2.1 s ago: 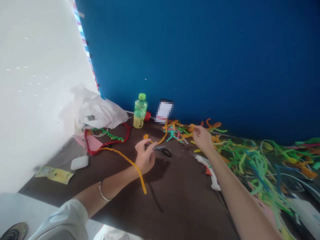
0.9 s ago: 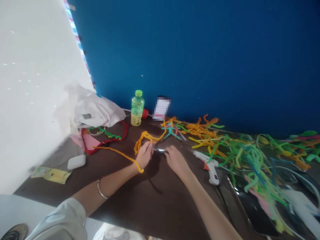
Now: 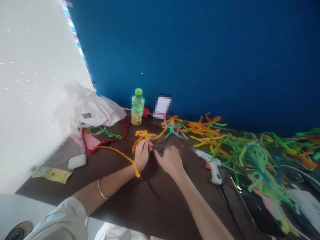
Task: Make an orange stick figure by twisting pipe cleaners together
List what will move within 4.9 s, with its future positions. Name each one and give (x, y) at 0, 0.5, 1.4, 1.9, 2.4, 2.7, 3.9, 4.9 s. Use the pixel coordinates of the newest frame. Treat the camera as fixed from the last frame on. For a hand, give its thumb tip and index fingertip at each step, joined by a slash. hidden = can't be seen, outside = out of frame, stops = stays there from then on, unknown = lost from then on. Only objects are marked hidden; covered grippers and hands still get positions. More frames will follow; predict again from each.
short orange pipe cleaner: (145, 135) (148, 138) (165, 147) (167, 147) (157, 146) (152, 148) (155, 151) (165, 155)
black-handled scissors: (159, 152) (171, 159) (174, 164) (173, 163) (179, 158) (177, 155) (170, 148) (170, 148)
left hand: (148, 141)/(151, 141) (153, 143)/(155, 143) (159, 155)/(163, 153) (159, 155)/(162, 157) (156, 149)/(158, 149) (150, 141)/(149, 143) (154, 144)/(155, 143) (165, 161)/(166, 155)
right hand: (156, 152)/(165, 152) (179, 164)/(179, 165) (172, 167)/(181, 173) (171, 167)/(182, 174) (175, 162)/(186, 170) (178, 162)/(181, 164) (161, 160)/(158, 156) (170, 155)/(169, 154)

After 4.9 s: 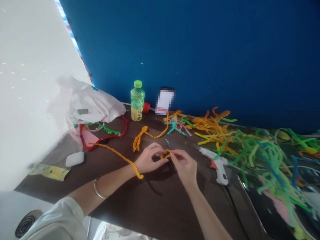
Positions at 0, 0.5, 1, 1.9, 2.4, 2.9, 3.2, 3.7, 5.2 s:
short orange pipe cleaner: (166, 154) (167, 154) (167, 156) (166, 155) (166, 157) (165, 153) (171, 150) (174, 152) (175, 159)
left hand: (166, 160)/(167, 154) (165, 160)/(166, 160) (165, 160)/(163, 161) (163, 150)/(162, 153) (166, 157)/(167, 151) (164, 151)/(163, 156) (163, 151)/(164, 152) (162, 154)/(162, 158) (169, 162)/(168, 166)
right hand: (172, 154)/(171, 153) (173, 157)/(170, 152) (175, 162)/(167, 152) (171, 154)/(169, 157) (169, 156)/(168, 158) (174, 153)/(174, 155) (183, 150)/(182, 151) (189, 149)/(186, 150) (185, 150)/(185, 148)

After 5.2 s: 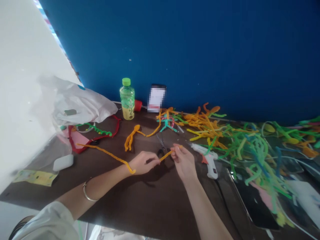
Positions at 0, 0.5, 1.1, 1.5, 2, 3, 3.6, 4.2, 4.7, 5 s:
orange pipe cleaner stick figure: (132, 134) (132, 134) (132, 134) (132, 134) (132, 134) (132, 134) (132, 134) (135, 131) (139, 130) (142, 130)
short orange pipe cleaner: (166, 156) (157, 142) (152, 151) (152, 156) (157, 155) (161, 152) (158, 152) (165, 145) (153, 155) (147, 158)
left hand: (160, 160)/(159, 164) (145, 138)/(144, 136) (148, 140)/(149, 141) (153, 146)/(156, 147) (158, 155)/(160, 161) (155, 155)/(159, 152) (153, 148)/(152, 152) (136, 132)/(131, 127) (142, 130)/(140, 131) (143, 128)/(143, 131)
right hand: (176, 147)/(176, 145) (171, 149)/(169, 146) (158, 163)/(153, 160) (159, 155)/(158, 153) (159, 155)/(158, 151) (168, 150)/(166, 150) (166, 156)/(162, 156) (169, 151)/(167, 151) (155, 159)/(156, 163) (171, 152)/(169, 152)

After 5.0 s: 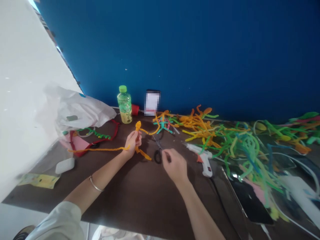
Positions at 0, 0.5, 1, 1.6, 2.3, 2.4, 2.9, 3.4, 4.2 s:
orange pipe cleaner stick figure: (138, 132) (133, 131) (135, 132) (142, 136) (143, 137) (142, 137) (142, 136) (141, 136) (136, 133)
white hot glue gun: (203, 155) (202, 154) (184, 151) (169, 143) (168, 143) (168, 143) (167, 143) (169, 144) (192, 148)
left hand: (139, 130)/(139, 134) (135, 130)/(136, 134) (136, 131)/(138, 135) (143, 138)/(144, 145) (143, 139)/(145, 145) (143, 139)/(145, 145) (143, 139)/(145, 145) (142, 138)/(144, 145) (136, 133)/(138, 137)
right hand: (165, 152)/(164, 152) (192, 160)/(200, 164) (178, 155)/(183, 161) (160, 150)/(167, 151) (162, 151)/(167, 149) (163, 151)/(167, 149) (163, 151)/(167, 149) (162, 151)/(171, 150) (188, 152)/(198, 153)

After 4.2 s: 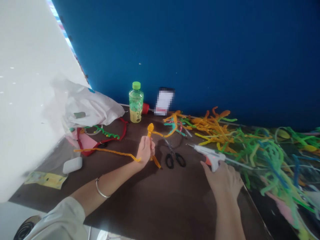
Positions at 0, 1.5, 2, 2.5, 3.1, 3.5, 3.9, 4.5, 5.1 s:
orange pipe cleaner stick figure: (150, 135) (158, 141) (159, 143) (160, 143) (161, 144) stops
short orange pipe cleaner: (157, 162) (161, 153) (161, 152) (161, 153) (162, 153) (163, 153) (165, 151) (165, 150) (163, 150)
left hand: (149, 135)/(151, 140) (158, 143)/(159, 147) (158, 144)/(160, 148) (158, 144)/(160, 149) (159, 146)/(161, 149) (160, 148)/(163, 148) (164, 151)/(164, 148) (166, 153)/(163, 151) (159, 145)/(161, 151)
right hand: (204, 160)/(216, 160) (162, 151)/(161, 152) stops

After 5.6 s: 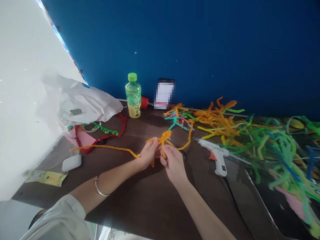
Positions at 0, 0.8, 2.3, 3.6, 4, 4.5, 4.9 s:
left hand: (158, 137)/(156, 148) (162, 141)/(162, 145) (164, 141)/(159, 149) stops
right hand: (163, 146)/(163, 151) (164, 144)/(163, 150) (166, 145)/(171, 152) stops

